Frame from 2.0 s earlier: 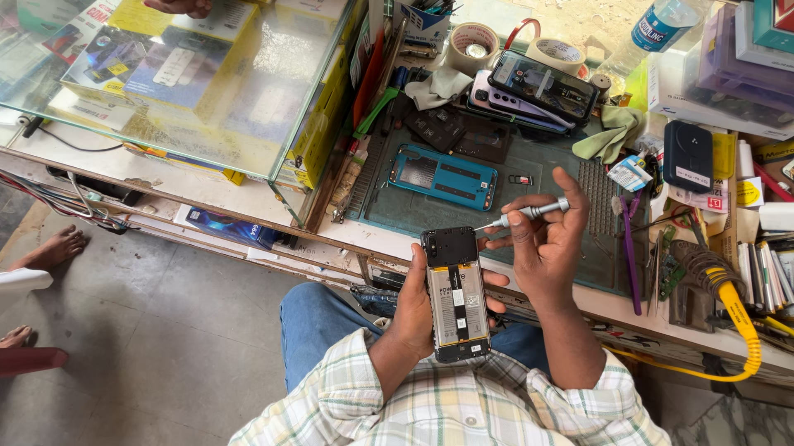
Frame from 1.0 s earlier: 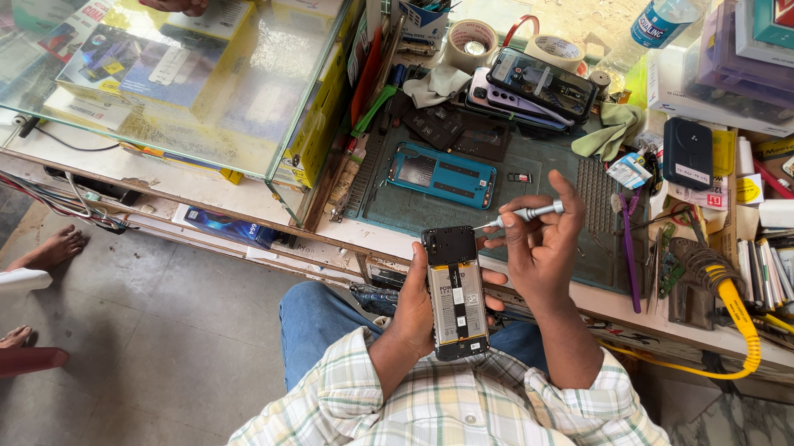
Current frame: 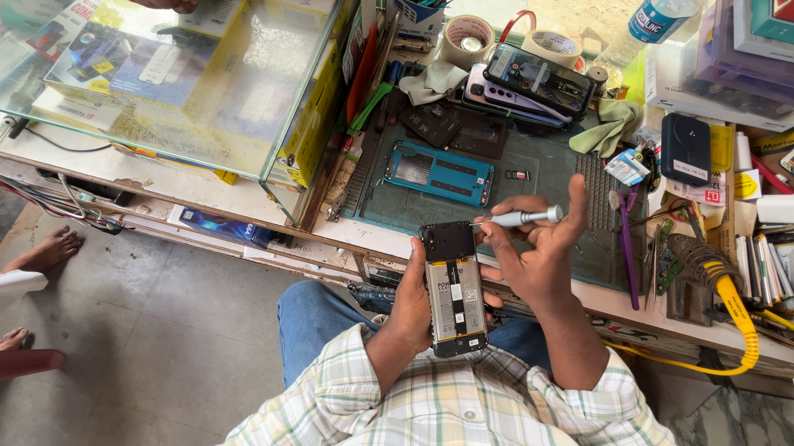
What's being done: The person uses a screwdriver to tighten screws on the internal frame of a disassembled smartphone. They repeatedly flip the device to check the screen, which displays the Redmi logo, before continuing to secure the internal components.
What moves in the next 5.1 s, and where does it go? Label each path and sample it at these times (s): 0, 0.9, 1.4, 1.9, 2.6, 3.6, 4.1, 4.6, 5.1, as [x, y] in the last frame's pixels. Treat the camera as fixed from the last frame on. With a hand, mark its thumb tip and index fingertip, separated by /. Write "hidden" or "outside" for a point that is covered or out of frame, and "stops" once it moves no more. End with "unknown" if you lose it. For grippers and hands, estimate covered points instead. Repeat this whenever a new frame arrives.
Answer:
opened smartphone with exposed battery: [454, 289] [456, 291] [456, 292] [440, 281] [439, 281] [454, 291] stops
left hand: [412, 240]/[483, 242] [412, 242]/[484, 246] [412, 241]/[484, 242] [390, 239]/[460, 227] [391, 237]/[460, 228] [410, 243]/[481, 246] stops
right hand: [490, 227]/[570, 181] [500, 223]/[566, 177] [503, 221]/[569, 174] [511, 212]/[554, 172] [507, 208]/[551, 173] [506, 216]/[545, 174] stops

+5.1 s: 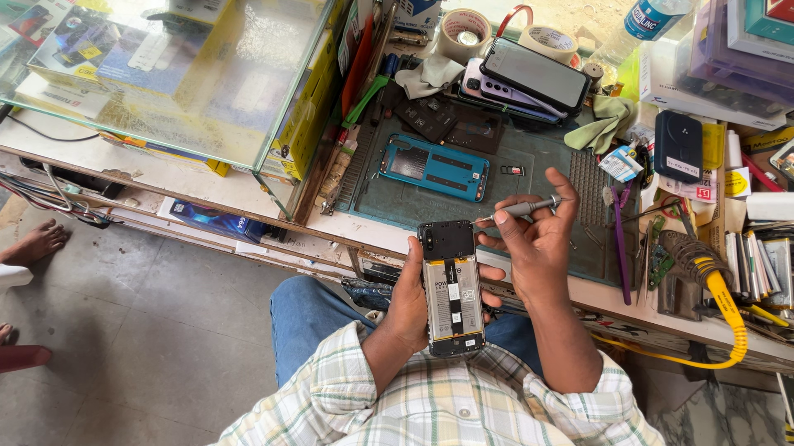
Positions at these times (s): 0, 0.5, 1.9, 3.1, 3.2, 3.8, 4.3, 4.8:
silver precision screwdriver: [520, 209] [509, 219] [503, 214] [508, 216] [505, 213] [531, 185] [513, 158] [510, 158]
right hand: [500, 215]/[547, 172] [489, 230]/[539, 187] [500, 228]/[528, 175] [487, 223]/[517, 172] [491, 227]/[520, 169] [513, 190]/[574, 138] [497, 163]/[534, 112] [496, 163]/[533, 114]

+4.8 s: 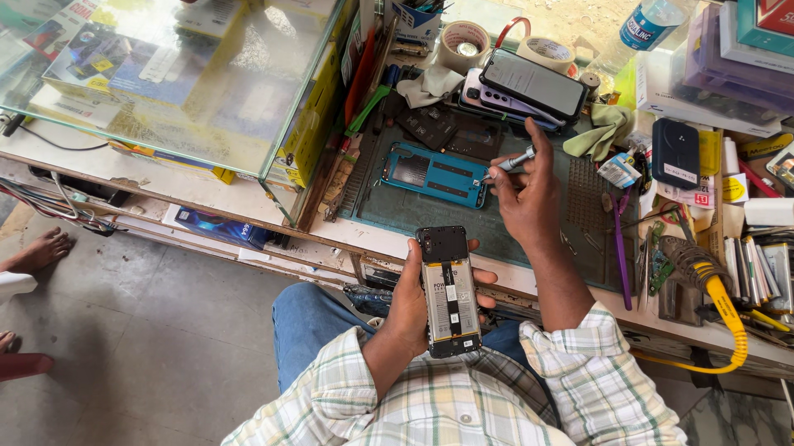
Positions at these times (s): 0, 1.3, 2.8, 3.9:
silver precision screwdriver: [509, 165] [487, 210] [489, 211] [492, 218]
left hand: [407, 242]/[475, 242] [418, 245]/[481, 252] stops
right hand: [495, 170]/[531, 122] [477, 222]/[511, 172] [478, 225]/[514, 173] [481, 228]/[518, 181]

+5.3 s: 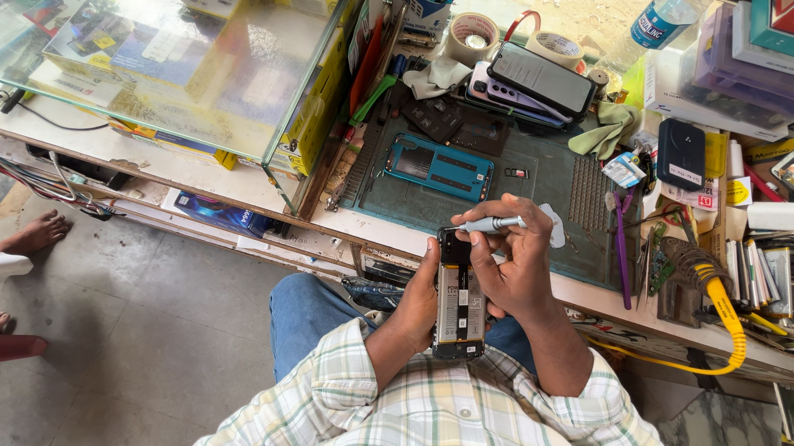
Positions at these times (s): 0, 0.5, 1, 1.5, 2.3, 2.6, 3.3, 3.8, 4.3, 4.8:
silver precision screwdriver: [486, 224] [486, 227] [478, 230] [475, 228] [486, 224] [480, 229] [488, 224] [490, 226] [536, 157] [515, 149]
right hand: [474, 235]/[510, 196] [472, 237]/[508, 199] [472, 241]/[496, 200] [473, 243]/[493, 193] [476, 236]/[505, 188] [473, 248]/[493, 201] [468, 235]/[501, 191] [478, 233]/[510, 184] [523, 154]/[576, 111] [498, 143]/[534, 106]

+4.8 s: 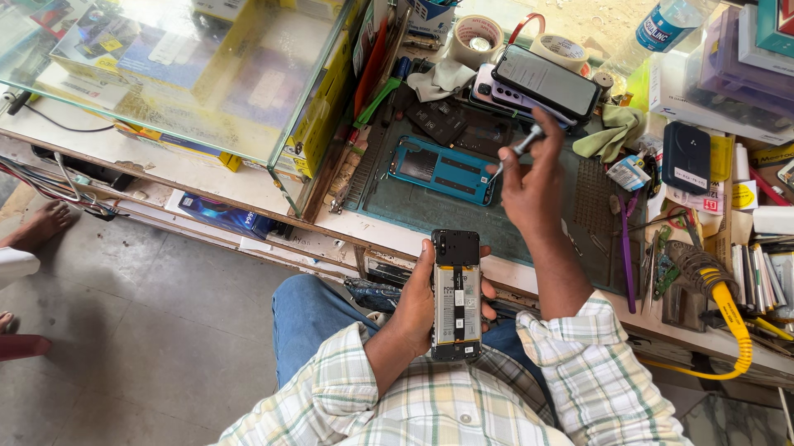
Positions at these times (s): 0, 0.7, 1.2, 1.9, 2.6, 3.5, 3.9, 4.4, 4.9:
silver precision screwdriver: [517, 151] [519, 145] [520, 147] [516, 197] [525, 207] [526, 209] [507, 229] stops
right hand: [501, 144]/[536, 107] [505, 146]/[536, 115] [504, 149]/[537, 115] [512, 193]/[540, 155] [506, 219]/[559, 161] [503, 219]/[560, 165] [487, 237]/[533, 198] [493, 238]/[516, 202] [493, 232]/[522, 190]

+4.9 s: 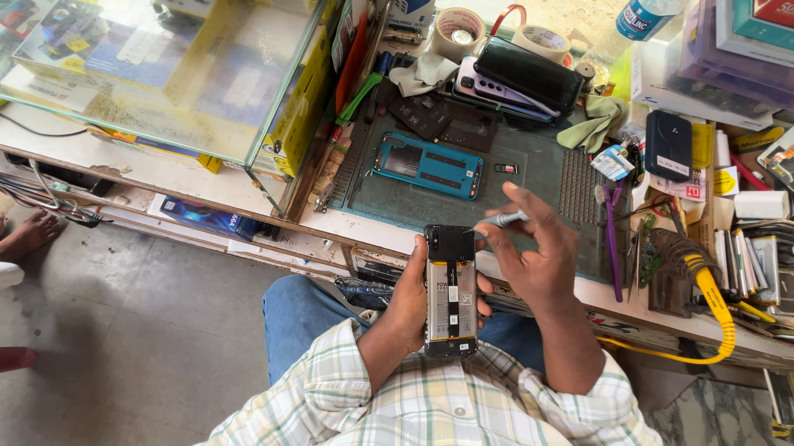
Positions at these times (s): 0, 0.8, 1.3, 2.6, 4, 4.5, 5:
silver precision screwdriver: [499, 221] [498, 219] [497, 219] [511, 176] [497, 207] stops
right hand: [483, 225]/[510, 182] [482, 228]/[513, 178] [482, 229]/[511, 176] [503, 183]/[544, 134] [490, 214]/[520, 163] stops

